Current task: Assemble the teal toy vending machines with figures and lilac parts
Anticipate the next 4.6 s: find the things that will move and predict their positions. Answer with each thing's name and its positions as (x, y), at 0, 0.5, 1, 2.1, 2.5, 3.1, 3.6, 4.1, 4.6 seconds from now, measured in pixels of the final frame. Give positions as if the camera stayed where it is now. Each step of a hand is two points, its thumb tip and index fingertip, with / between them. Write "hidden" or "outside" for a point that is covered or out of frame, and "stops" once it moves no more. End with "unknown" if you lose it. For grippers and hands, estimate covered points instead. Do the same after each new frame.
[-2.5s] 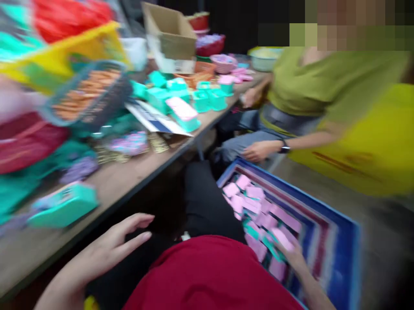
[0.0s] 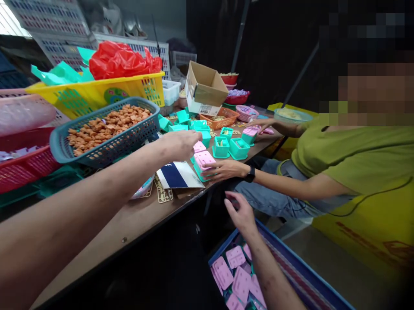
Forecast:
teal toy vending machine with pink back: (199, 149) (199, 145) (105, 249) outside outside outside outside outside outside
teal toy vending machine with pink back: (205, 164) (207, 167) (218, 222) (11, 276) stops
teal toy vending machine with pink back: (250, 135) (250, 135) (250, 135) (250, 135) (226, 164) (85, 225) (74, 233) (71, 235) (71, 235)
left hand: (193, 152)/(199, 145) (195, 150)/(204, 138) (63, 265)/(87, 215) unknown
right hand: (225, 201)/(226, 195) (202, 176)/(219, 167) (207, 239)/(226, 208) (129, 183)/(138, 170) (216, 167)/(228, 154) (49, 243)/(65, 212) (9, 281)/outside (72, 155)/(80, 147) (74, 144)/(76, 144)

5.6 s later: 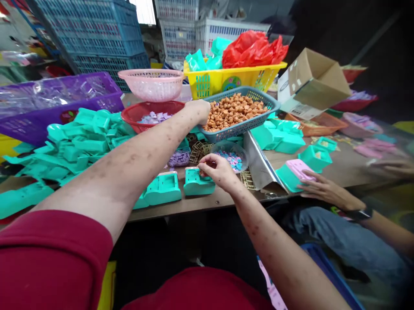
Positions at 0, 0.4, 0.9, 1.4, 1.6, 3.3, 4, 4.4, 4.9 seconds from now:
small orange figure: hidden (144, 158) (131, 191) stops
small orange figure: hidden (183, 164) (169, 181) stops
small orange figure: hidden (187, 165) (197, 170) (207, 176) stops
left hand: (211, 127)/(212, 117) (151, 156)/(147, 156) (127, 183)/(130, 180) (177, 180)/(180, 180) (176, 176)/(177, 173) (159, 121)/(153, 119) (168, 169)/(172, 166) (174, 173)/(180, 172) (173, 181)/(176, 171)
right hand: (197, 164)/(201, 165) (174, 168)/(172, 162) (179, 182)/(175, 180) (234, 166)/(229, 161) (226, 161)/(222, 156) (220, 161)/(217, 161) (205, 168)/(200, 159) (191, 178)/(188, 168) (189, 179)/(188, 172)

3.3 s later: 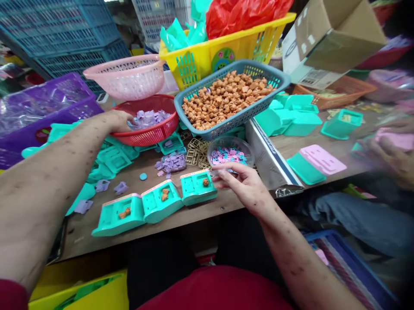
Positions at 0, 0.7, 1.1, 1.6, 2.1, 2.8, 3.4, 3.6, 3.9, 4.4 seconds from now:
clear plastic window cover: hidden hidden hidden (199, 192) (194, 198) (189, 199) hidden hidden hidden (199, 206)
left hand: (143, 125)/(136, 124) (154, 190)/(161, 182) (166, 189)/(174, 185) (166, 197)/(170, 183) (168, 197)/(170, 183) (170, 195)/(168, 184) (172, 208)/(172, 181) (169, 206)/(170, 185) (176, 202)/(175, 182) (201, 211)/(208, 188)
right hand: (216, 172)/(213, 169) (200, 181)/(192, 171) (186, 192)/(180, 180) (184, 193)/(181, 184) (184, 196)/(179, 191) (179, 197)/(174, 197) (181, 203)/(177, 202) (174, 203)/(177, 200) (186, 203)/(176, 169) (202, 201)/(206, 174)

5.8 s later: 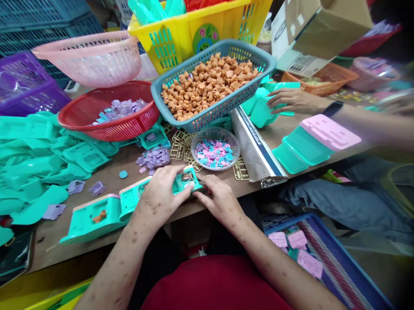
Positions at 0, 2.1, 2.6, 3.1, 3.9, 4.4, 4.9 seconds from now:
teal toy vending machine with pink back: (184, 182) (175, 190) stops
clear plastic window cover: hidden hidden (58, 91) (35, 218) (99, 215) (103, 213) hidden
left hand: (191, 184)/(188, 169) (126, 125)/(122, 124) (61, 89)/(58, 93) (4, 238)/(20, 215) (86, 211)/(97, 203) (96, 215)/(105, 202) (102, 213)/(112, 205)
right hand: (195, 193)/(193, 176) (220, 229)/(212, 213) unknown

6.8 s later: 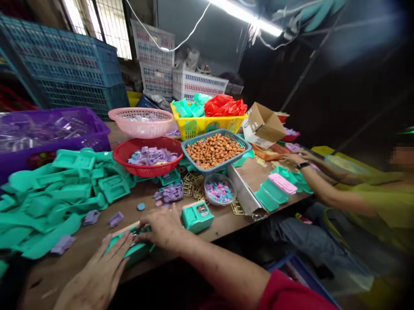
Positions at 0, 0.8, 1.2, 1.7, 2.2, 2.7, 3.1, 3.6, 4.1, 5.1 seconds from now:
teal toy vending machine with pink back: (128, 245) (123, 255) stops
small lilac plastic part: hidden hidden hidden (166, 189) (162, 187) (158, 223) (159, 227) (157, 231) (157, 232) hidden
small lilac plastic part: hidden hidden hidden (173, 189) (175, 187) (193, 210) stops
left hand: (127, 261)/(137, 242) (179, 193)/(175, 189) (174, 187)/(171, 185) (171, 182)/(170, 183) (170, 184)/(165, 184) (163, 220)/(160, 215) (161, 228)/(160, 228) (160, 232)/(160, 235) (157, 233)/(157, 234) (168, 206)/(164, 210)
right hand: (130, 239)/(140, 230) (185, 195)/(185, 194) unknown

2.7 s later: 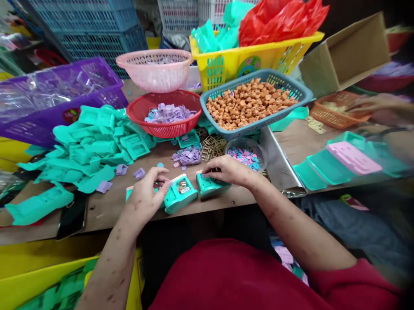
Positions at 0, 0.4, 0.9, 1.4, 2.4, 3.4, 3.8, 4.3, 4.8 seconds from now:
small lilac plastic part: (168, 183) (168, 187) (167, 189) (168, 190) hidden hidden (158, 201) hidden hidden
small lilac plastic part: hidden hidden hidden hidden hidden (208, 174) (152, 223) (137, 196) (137, 194)
left hand: (171, 181)/(170, 175) (170, 188)/(171, 187) (169, 191)/(170, 193) (168, 191)/(169, 192) (178, 168)/(175, 171) (199, 178)/(200, 178) (147, 225)/(155, 219) (129, 197)/(133, 198) (129, 198)/(132, 200)
right hand: (205, 176)/(201, 176) (205, 177)/(201, 176) (206, 180)/(206, 184) (205, 179)/(205, 181) (204, 178)/(200, 176) (212, 179)/(213, 179) (153, 225)/(160, 218) (145, 210)/(140, 199) (146, 209)/(141, 199)

